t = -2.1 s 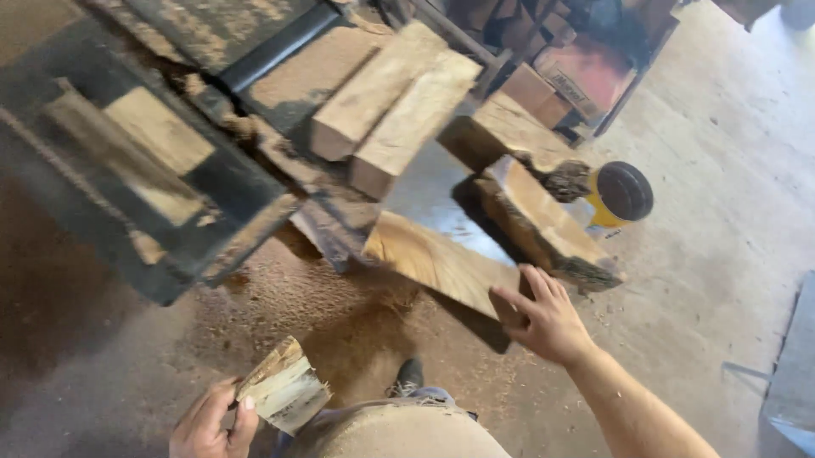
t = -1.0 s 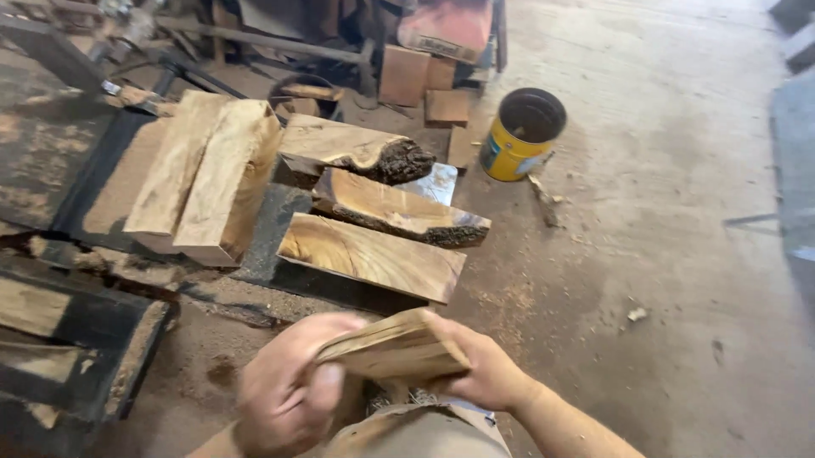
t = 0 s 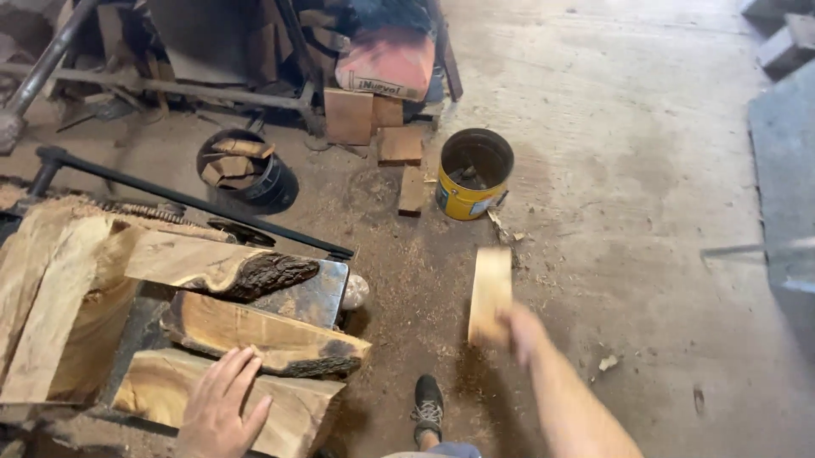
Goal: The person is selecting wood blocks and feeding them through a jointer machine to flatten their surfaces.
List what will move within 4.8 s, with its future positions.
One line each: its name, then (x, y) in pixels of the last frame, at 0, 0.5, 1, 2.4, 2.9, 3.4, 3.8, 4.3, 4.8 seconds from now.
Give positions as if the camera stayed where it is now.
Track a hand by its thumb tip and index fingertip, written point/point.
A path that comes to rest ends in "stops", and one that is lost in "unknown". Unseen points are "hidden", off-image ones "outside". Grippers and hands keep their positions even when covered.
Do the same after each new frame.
squared light wood block: (70, 312) (70, 312) (70, 312) (70, 312) (70, 312) (70, 312) (70, 312) (75, 306) (76, 395)
wood block with rough dark bark end: (219, 267) (219, 267) (219, 267) (291, 278) (278, 288) (212, 315) stops
left hand: (270, 403)/(258, 357) (267, 404)/(254, 361) (253, 412)/(240, 367) (250, 413)/(238, 368) outside outside outside (25, 405)/outside outside
right hand: (499, 317)/(494, 309) (465, 272)/(458, 290) (380, 330)/(388, 298) (322, 320)/(330, 292) (311, 328)/(320, 288) outside outside outside outside

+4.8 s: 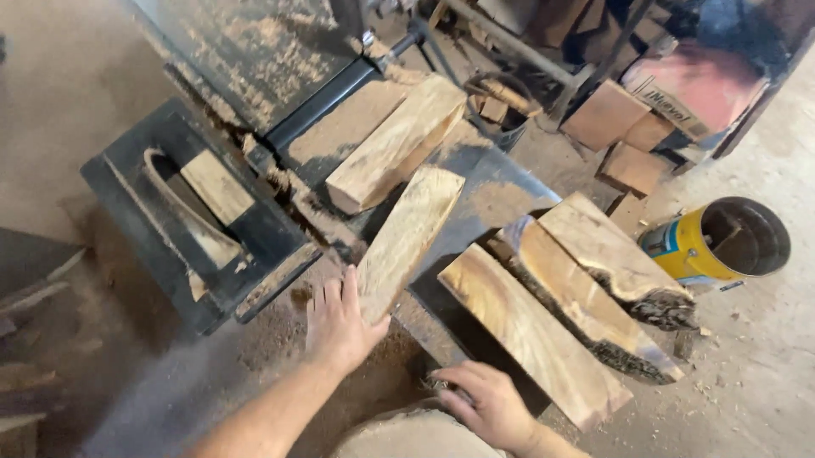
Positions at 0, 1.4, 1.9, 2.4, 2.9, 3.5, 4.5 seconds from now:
squared light wood block: (405, 242) (274, 453) (135, 449) outside (190, 450) (301, 346) (297, 296)
left hand: (392, 321)/(352, 267) outside outside outside outside (229, 400)/(215, 364) (278, 305)/(265, 296)
right hand: (443, 393)/(437, 374) outside outside outside outside (265, 426)/(289, 357) (317, 318)/(323, 285)

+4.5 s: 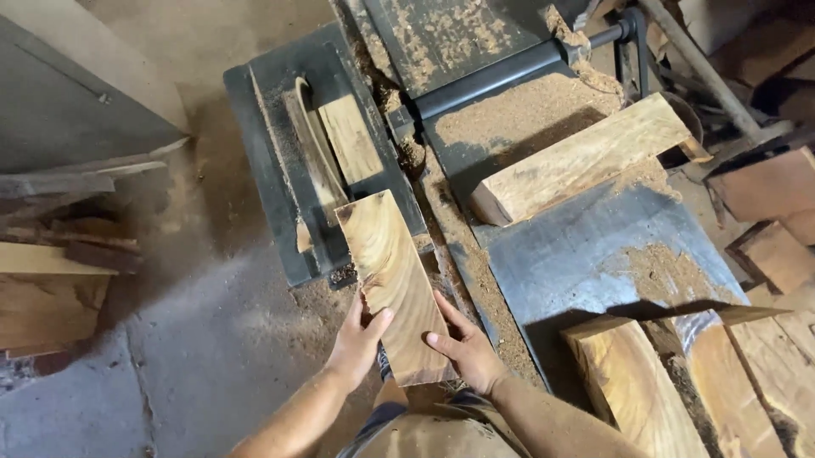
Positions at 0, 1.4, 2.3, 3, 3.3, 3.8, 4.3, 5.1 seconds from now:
squared light wood block: (393, 285) (394, 263) (393, 256) (387, 246) (385, 239) (382, 231) (381, 227) (377, 221)
left hand: (393, 308)/(372, 284) (430, 321)/(412, 260) (428, 309)/(411, 252) (420, 293)/(406, 243) (419, 287)/(406, 238) (416, 282)/(404, 233) (414, 278)/(403, 229) (409, 271)/(399, 223)
right hand: (427, 336)/(433, 292) (430, 327)/(436, 282) (427, 315)/(433, 272) (417, 303)/(426, 263) (418, 299)/(425, 260) (417, 290)/(424, 254) (414, 285)/(422, 249) (411, 279)/(419, 244)

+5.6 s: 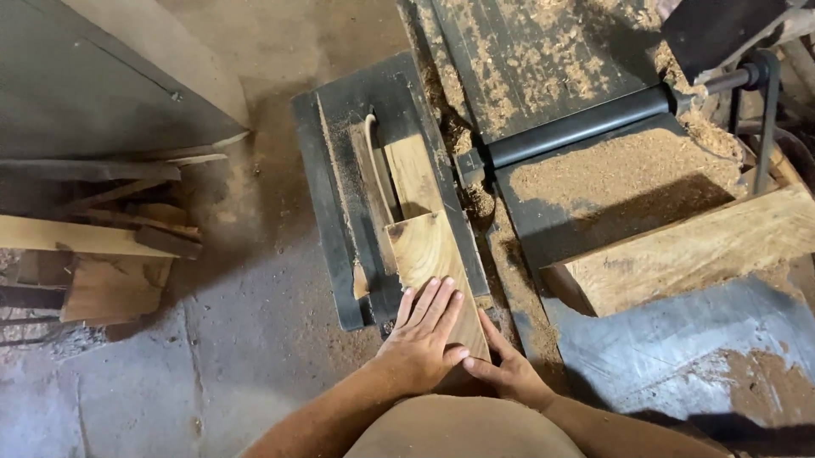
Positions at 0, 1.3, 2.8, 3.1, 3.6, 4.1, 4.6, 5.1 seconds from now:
squared light wood block: (436, 288) (431, 274) (409, 284) (414, 274) (410, 268) (409, 257) (404, 244) (402, 231)
left hand: (463, 350)/(460, 295) (458, 334)/(452, 279) (433, 370)/(445, 342) (445, 357)/(452, 332) (439, 350)/(447, 326) (435, 336)/(441, 315) (427, 321)/(431, 302) (426, 313)/(430, 289)
right hand: (466, 362)/(477, 309) (458, 343)/(468, 296) (469, 359)/(448, 340) (466, 351)/(452, 334) (456, 344)/(450, 324) (465, 331)/(453, 310) (464, 316)/(452, 297) (464, 303)/(449, 284)

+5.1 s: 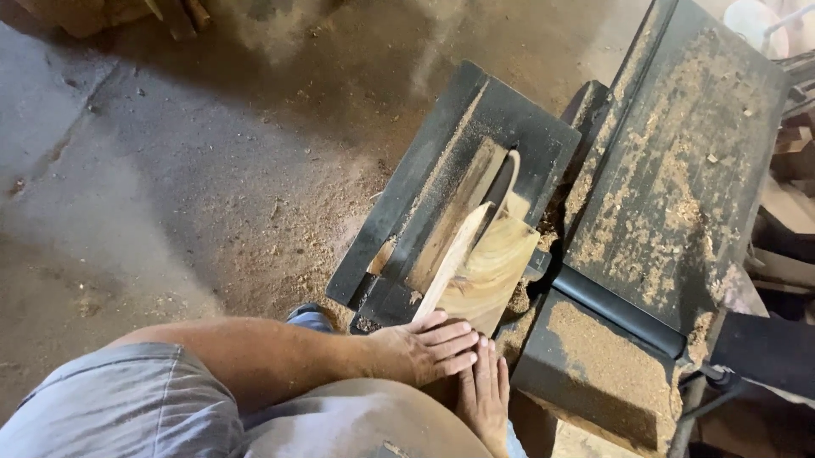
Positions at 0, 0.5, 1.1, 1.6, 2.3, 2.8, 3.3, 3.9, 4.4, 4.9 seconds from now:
squared light wood block: (476, 280) (473, 289) (471, 318) (453, 321) (462, 313) (465, 305) (467, 292) (466, 284) (466, 277) (466, 270)
left hand: (447, 370)/(472, 358) (416, 414)/(474, 357) (418, 390)/(425, 378) (412, 388)/(413, 378) (418, 378)/(417, 372) (422, 375)/(420, 364) (415, 374)/(425, 334) (426, 358)/(417, 327) (425, 352)/(419, 321) (430, 345)/(422, 311)
right hand: (466, 378)/(467, 352) (412, 401)/(465, 352) (415, 401)/(453, 357) (412, 395)/(454, 354) (408, 392)/(459, 349) (411, 384)/(465, 340) (419, 377)/(470, 334) (425, 368)/(472, 321) (426, 361)/(472, 314) (426, 354)/(475, 305)

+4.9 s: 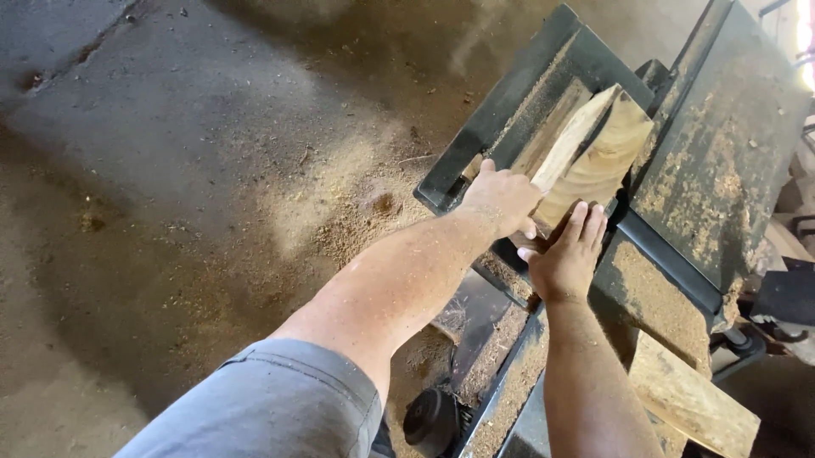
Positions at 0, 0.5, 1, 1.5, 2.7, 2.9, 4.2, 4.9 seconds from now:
squared light wood block: (587, 162) (582, 169) (582, 160) (582, 155) (581, 150) (581, 148) (583, 144) (583, 140)
left hand: (537, 235)/(527, 207) (475, 194)/(460, 150) (459, 188)/(443, 143) stops
right hand: (519, 254)/(584, 202) (524, 252)/(588, 204) (523, 243)/(589, 196) (524, 240)/(589, 190) (524, 234)/(589, 185) (526, 232)/(591, 183) (530, 227)/(593, 176) (529, 224)/(596, 172)

